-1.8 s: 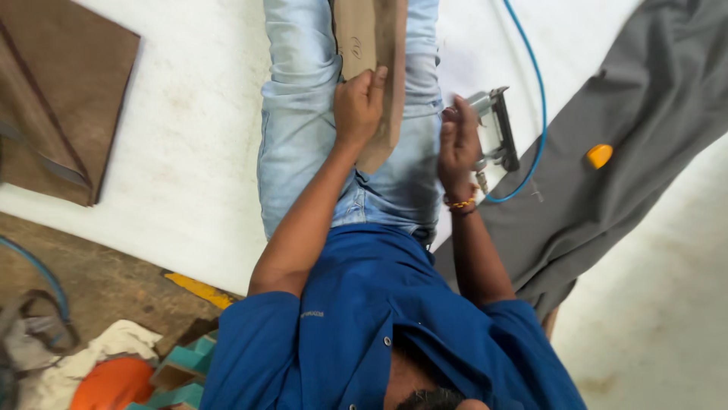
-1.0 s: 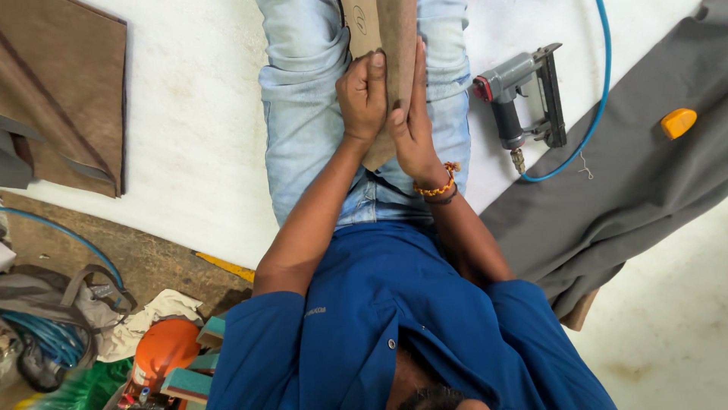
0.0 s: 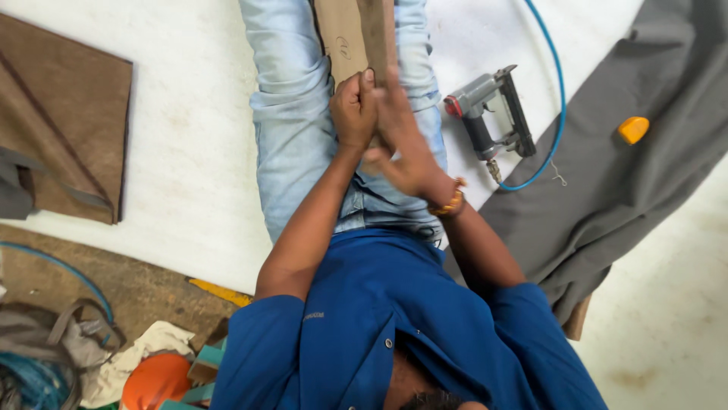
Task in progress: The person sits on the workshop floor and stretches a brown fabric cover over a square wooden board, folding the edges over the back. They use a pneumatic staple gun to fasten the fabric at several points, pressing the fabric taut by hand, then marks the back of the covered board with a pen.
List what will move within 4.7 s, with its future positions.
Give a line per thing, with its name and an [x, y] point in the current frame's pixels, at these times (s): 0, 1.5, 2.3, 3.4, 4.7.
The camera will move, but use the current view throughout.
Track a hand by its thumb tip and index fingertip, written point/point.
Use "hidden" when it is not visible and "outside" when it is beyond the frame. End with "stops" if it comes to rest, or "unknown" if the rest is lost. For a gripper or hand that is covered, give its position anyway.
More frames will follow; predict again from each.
wooden board covered in brown fabric: [362, 51] [385, 62] [384, 31] [324, 28] [411, 97]
grey and red pneumatic staple gun with blue hose: [489, 112] [382, 134] [488, 143] [501, 143] [501, 143]
left hand: [372, 75]/[370, 91] [408, 69]/[396, 94] outside [332, 11]/outside [453, 1]/[461, 9]
right hand: [372, 151]/[382, 97] [435, 147]/[443, 123] [472, 138]/[482, 124] [369, 5]/outside [489, 1]/[507, 3]

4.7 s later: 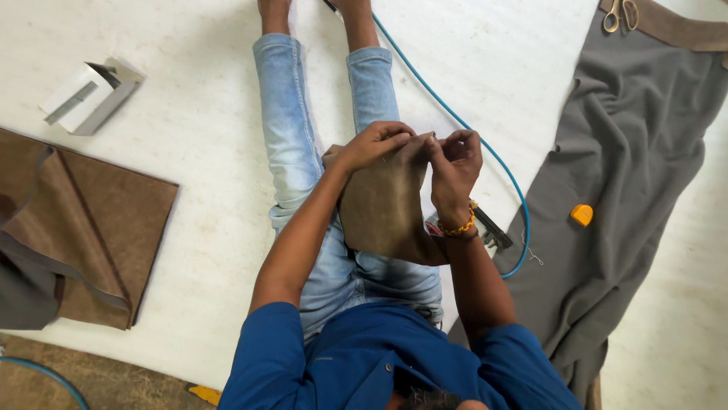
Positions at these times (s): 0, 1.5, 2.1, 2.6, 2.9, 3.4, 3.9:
wooden board covered in brown fabric: [384, 203] [376, 210] [378, 216] stops
left hand: [407, 136]/[414, 139] [412, 143]/[409, 152] [414, 142]/[407, 149] [408, 141]/[398, 151] stops
right hand: [430, 137]/[443, 137] [409, 142]/[421, 145] [426, 138]/[425, 155] [427, 161]/[419, 156] [419, 163]/[421, 152] [415, 144]/[411, 158] [425, 136]/[423, 160]

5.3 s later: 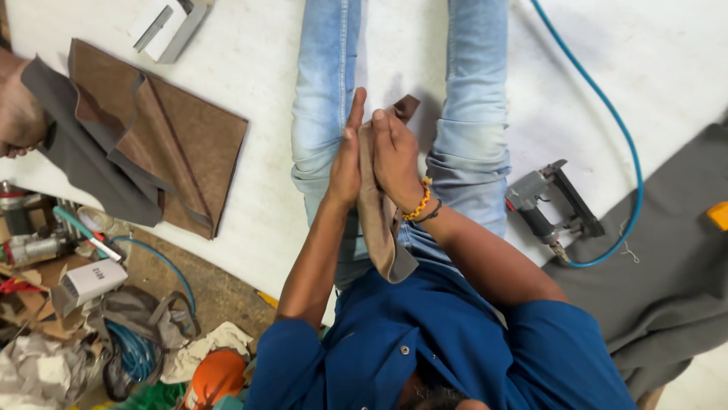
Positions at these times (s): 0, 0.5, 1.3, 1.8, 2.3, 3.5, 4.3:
wooden board covered in brown fabric: [375, 194] [394, 169] [403, 160] [402, 158] [409, 154] [404, 176] [404, 178]
left hand: [347, 128]/[359, 95] [407, 220]/[408, 199] [432, 220]/[431, 200] [423, 217]/[429, 206] [422, 198]/[426, 167] [398, 182]/[404, 133] [389, 182]/[396, 131]
right hand: [379, 112]/[374, 132] [420, 204]/[414, 214] [427, 245]/[430, 207] [428, 238]/[455, 233] [432, 191]/[437, 191] [410, 139]/[407, 151] [514, 229]/[540, 218]

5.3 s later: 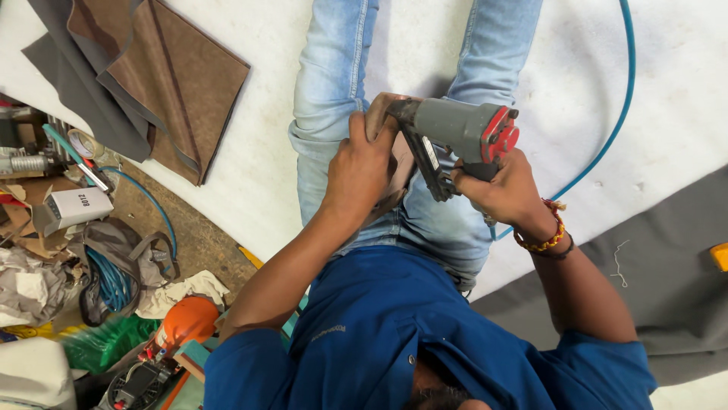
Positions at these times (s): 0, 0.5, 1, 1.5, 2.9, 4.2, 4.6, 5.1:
wooden board covered in brown fabric: [394, 159] [399, 153] [419, 177] [433, 171] [380, 157] [378, 170] stops
grey and red pneumatic staple gun with blue hose: [455, 137] [519, 133] [542, 197] [537, 215] [537, 215] [389, 139] [400, 141] [398, 142]
left hand: [403, 156]/[400, 114] [382, 150]/[396, 95] [421, 183]/[408, 115] [426, 208]/[413, 139] [396, 165]/[366, 108] [367, 164]/[353, 119] [366, 164]/[358, 115] [368, 164]/[368, 125]
right hand: [457, 175]/[460, 176] [504, 168]/[511, 138] [515, 208]/[541, 195] [483, 125]/[455, 116] [505, 150]/[504, 158] [423, 162]/[415, 135] [431, 168]/[429, 150] [436, 165]/[438, 147]

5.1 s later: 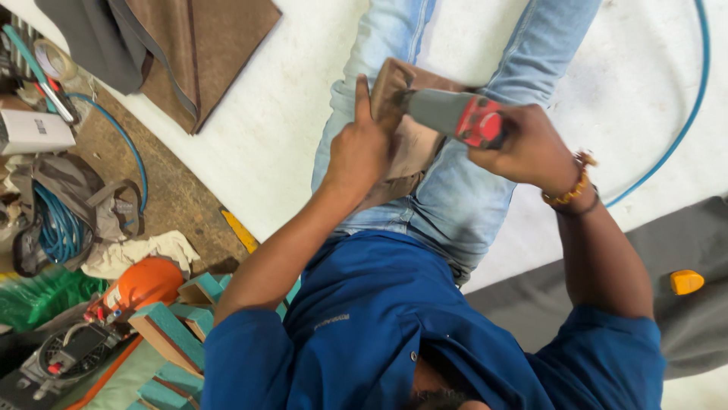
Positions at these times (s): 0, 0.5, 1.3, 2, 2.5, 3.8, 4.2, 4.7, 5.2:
wooden board covered in brown fabric: [409, 142] [437, 147] [410, 125] [411, 117] [406, 124] [462, 156] [467, 121] [479, 107] [443, 170]
grey and red pneumatic staple gun with blue hose: [455, 116] [590, 206] [438, 182] [450, 161] [460, 146] [549, 217] stops
left hand: [396, 140]/[406, 99] [431, 196]/[412, 117] [396, 184]/[378, 103] [389, 169]/[396, 126] [387, 173]/[407, 139] [444, 240]/[444, 177] [476, 182]/[475, 155] [485, 153]/[458, 119] [423, 147]/[416, 122]
right hand: [478, 150]/[484, 131] [565, 231]/[591, 218] [461, 214]/[457, 172] [470, 201]/[473, 160] [475, 185]/[478, 150] [445, 264]/[475, 250] [401, 176]/[423, 157] [527, 68]/[491, 71] [474, 95]/[448, 97]

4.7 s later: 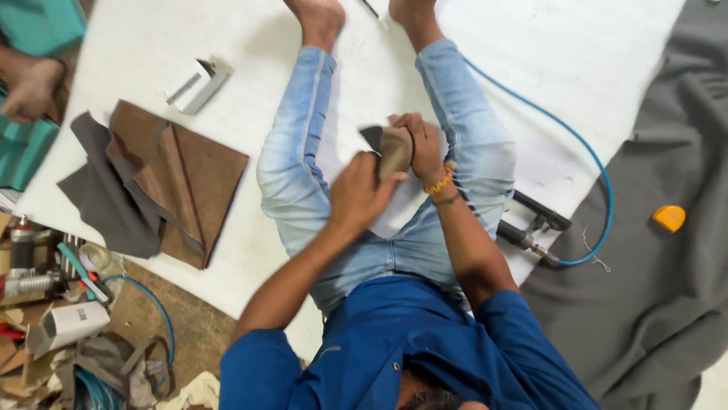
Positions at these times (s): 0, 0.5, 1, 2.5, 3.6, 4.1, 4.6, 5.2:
wooden board covered in brown fabric: [392, 151] [396, 207] [390, 200] [390, 190] [392, 197] [388, 202] [396, 197] [409, 196]
left hand: [404, 173]/[378, 162] [372, 196]/[360, 182] [363, 181]/[364, 181] [368, 174]/[373, 163] [380, 151]/[389, 163] [374, 160]/[388, 180] [383, 154]/[394, 173] [397, 152]/[410, 163]
right hand: [412, 117]/[395, 131] [392, 149]/[378, 159] [390, 213]/[411, 164] [390, 209]/[406, 159] [386, 212]/[403, 153] [390, 183]/[397, 151] [377, 217]/[414, 174] [385, 205]/[422, 160]

